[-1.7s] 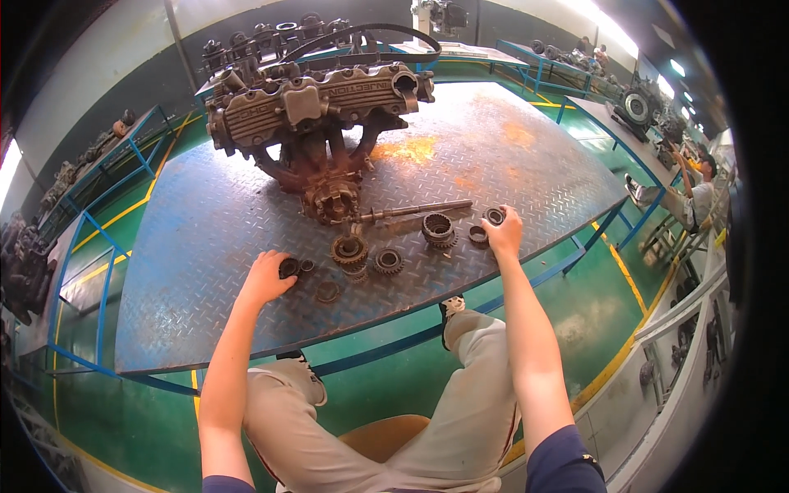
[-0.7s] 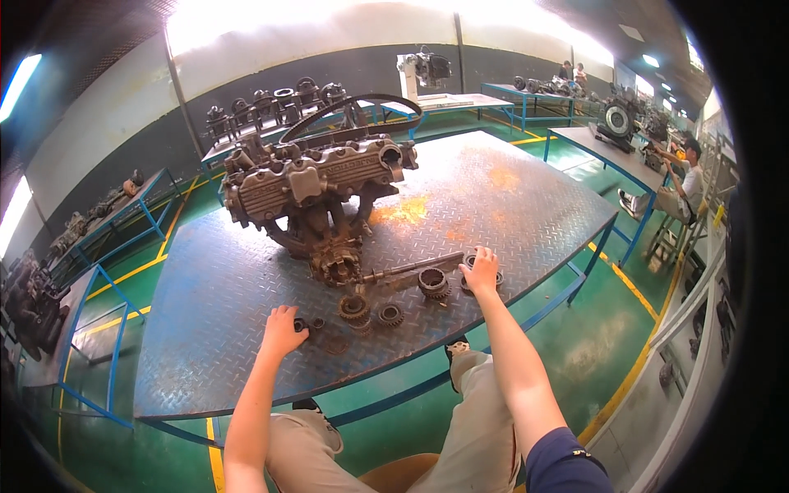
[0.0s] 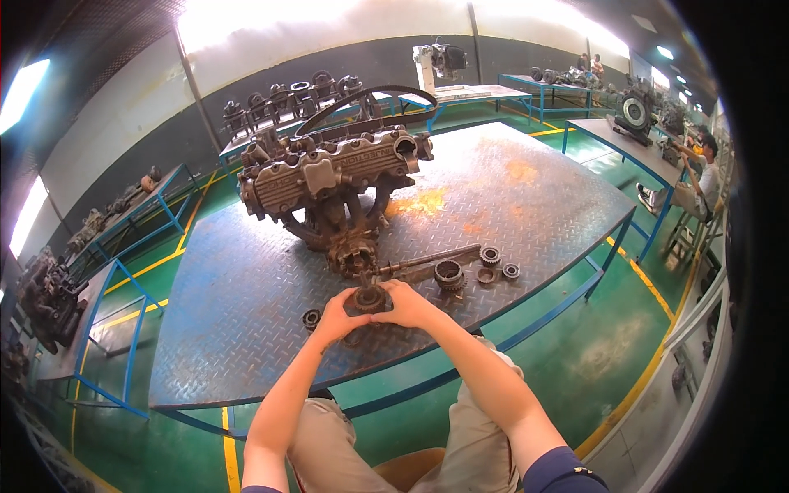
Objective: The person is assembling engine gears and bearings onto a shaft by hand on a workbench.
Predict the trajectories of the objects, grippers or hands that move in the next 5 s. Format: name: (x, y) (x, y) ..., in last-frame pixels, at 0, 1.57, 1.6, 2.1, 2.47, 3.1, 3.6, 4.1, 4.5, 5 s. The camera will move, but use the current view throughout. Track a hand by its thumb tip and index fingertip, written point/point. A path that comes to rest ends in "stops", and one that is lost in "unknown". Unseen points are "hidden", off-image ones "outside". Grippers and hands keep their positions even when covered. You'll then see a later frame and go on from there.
left hand: (371, 318)/(362, 290) (365, 312)/(360, 286) (365, 312)/(360, 286) (370, 311)/(364, 284) (361, 310)/(355, 284) (358, 306)/(353, 279) (359, 310)/(354, 282) (360, 313)/(356, 285) (378, 311)/(368, 284) (377, 313)/(363, 284)
right hand: (375, 320)/(377, 286) (373, 311)/(378, 283) (373, 311)/(378, 283) (379, 308)/(383, 278) (369, 308)/(374, 281) (366, 303)/(370, 276) (366, 306)/(371, 280) (370, 307)/(374, 283) (397, 316)/(395, 280) (407, 327)/(408, 293)

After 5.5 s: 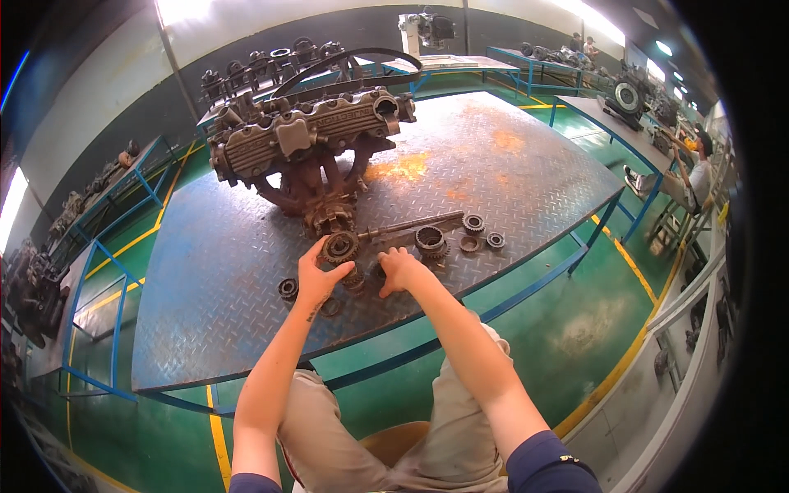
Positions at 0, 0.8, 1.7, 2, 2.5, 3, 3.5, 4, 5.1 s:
brass-toned toothed gear: (341, 246) (285, 249) (265, 289) stops
dark steel gear: (288, 288) (288, 288) (288, 288) (288, 288) (290, 286) (292, 285) (297, 287) (305, 291) hidden
left hand: (353, 264)/(337, 237) (294, 255)/(273, 246) (272, 295)/(252, 285) (272, 298)/(253, 289) (314, 300)/(302, 268) (296, 297)/(288, 272) (301, 300)/(290, 278) (311, 306)/(299, 269) (314, 309)/(316, 303)
right hand: (384, 298)/(383, 263) (381, 295)/(381, 264) (381, 295)/(379, 263) (382, 295)/(381, 263) (383, 296)/(382, 264) (376, 276)/(365, 244) (335, 316)/(332, 311) (338, 316)/(338, 313) (324, 304)/(327, 310)

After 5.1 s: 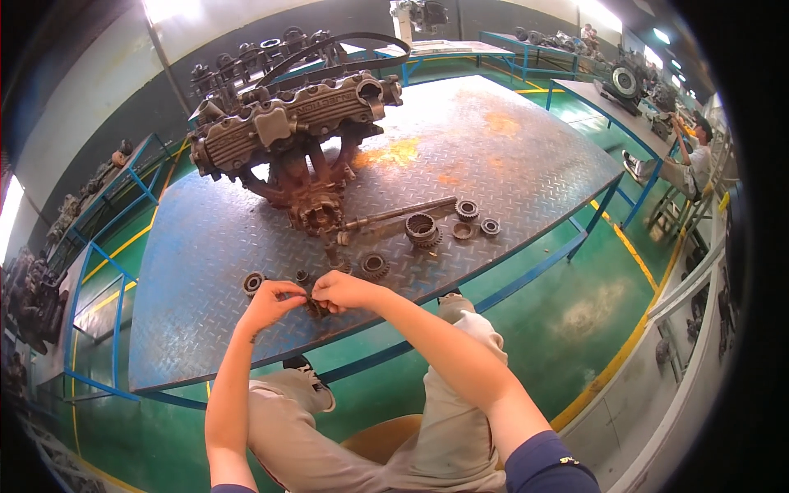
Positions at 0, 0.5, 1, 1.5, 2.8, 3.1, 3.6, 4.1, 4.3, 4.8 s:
dark steel gear: hidden (315, 304) (321, 300) (313, 301) (318, 299) (314, 295) (331, 292) (321, 297) stops
left hand: (302, 302)/(304, 296) (310, 295)/(308, 293) (314, 293)/(312, 287) (308, 293)/(306, 291) (324, 316)/(318, 289) (320, 310)/(313, 283) (336, 306)/(331, 279) (326, 312)/(323, 286) stops
right hand: (311, 298)/(315, 303) (323, 303)/(330, 297) (333, 293)/(337, 290) (322, 299)/(330, 292) (367, 229)/(371, 223) (388, 256)/(401, 228) (422, 227)/(427, 205) (415, 238)/(422, 212) (401, 248)/(390, 215) (375, 283)/(372, 258)

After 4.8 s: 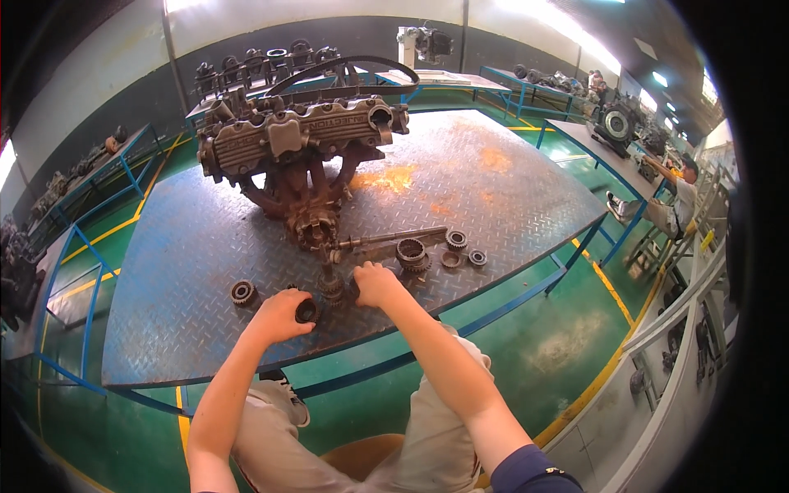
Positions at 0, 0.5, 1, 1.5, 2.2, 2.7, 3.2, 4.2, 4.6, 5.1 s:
dark steel gear: (306, 311) (300, 309) (299, 304) (299, 301) (300, 307) (300, 307) (304, 307) (302, 303) stops
right hand: (360, 303)/(359, 278) (356, 297)/(357, 277) (353, 290)/(351, 278) (350, 295)/(349, 277) (352, 295)/(348, 275) (351, 299)/(356, 271) (357, 304)/(359, 273) (356, 304)/(356, 273) (348, 297)/(350, 276) (319, 310)/(321, 303)

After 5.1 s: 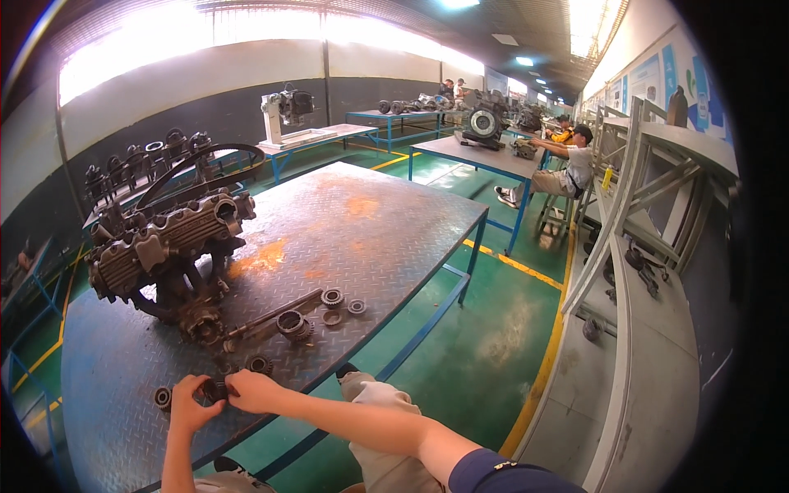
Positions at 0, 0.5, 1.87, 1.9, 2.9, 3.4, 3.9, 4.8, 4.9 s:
dark steel gear: (212, 391) (204, 377) (267, 325) (267, 325) (246, 332) (212, 337) (216, 350) (224, 360) (225, 360)
thin flat metal ring: hidden hidden (211, 354) (212, 355) (222, 368) (217, 373) (210, 378) stops
left hand: (222, 407)/(208, 383) (215, 389)/(197, 362) (224, 362)/(206, 331) (225, 362)/(205, 331) (236, 377)/(219, 352) (236, 380)/(220, 355) (229, 388)/(213, 362) stops
right hand: (233, 397)/(234, 390) (208, 376)/(200, 365) (251, 326)/(266, 318) (252, 325)/(266, 318) (236, 338)/(247, 309) (209, 354)/(214, 315) (210, 361)/(216, 335) (224, 376)/(223, 341) (226, 378)/(223, 343)

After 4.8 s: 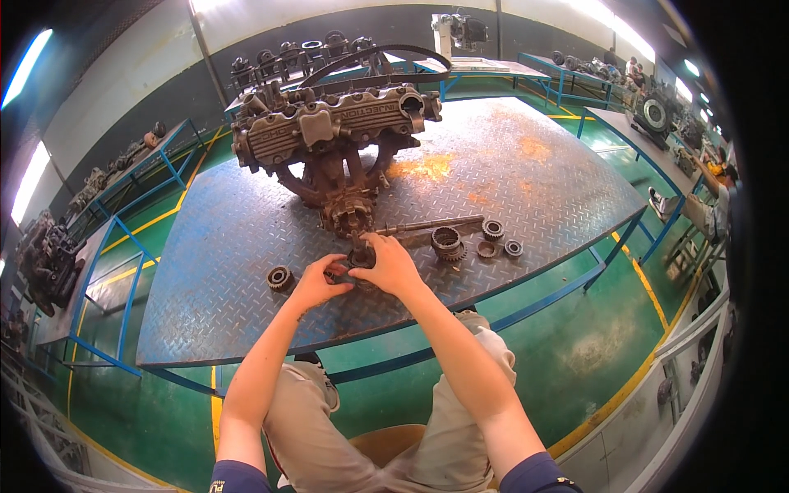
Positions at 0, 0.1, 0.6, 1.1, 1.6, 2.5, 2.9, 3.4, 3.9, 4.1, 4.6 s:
wide splined sleeve ring: (445, 238) (445, 238) (445, 238) (440, 240) (409, 221) (368, 238) (362, 252) stops
left hand: (351, 287)/(345, 256) (351, 288)/(346, 257) (351, 288)/(345, 257) (359, 290)/(349, 255) (364, 275)/(356, 252) (367, 276)/(359, 252) (367, 279)/(359, 256) (365, 276)/(353, 240) stops
right hand: (355, 272)/(365, 237) (355, 275)/(365, 238) (421, 251)/(440, 209) (429, 255)/(443, 228) (400, 238)/(416, 204) (363, 257)/(372, 214) (361, 271)/(364, 226) (359, 272)/(364, 226) (369, 275)/(372, 228) (372, 270)/(372, 232) (374, 270)/(374, 232)

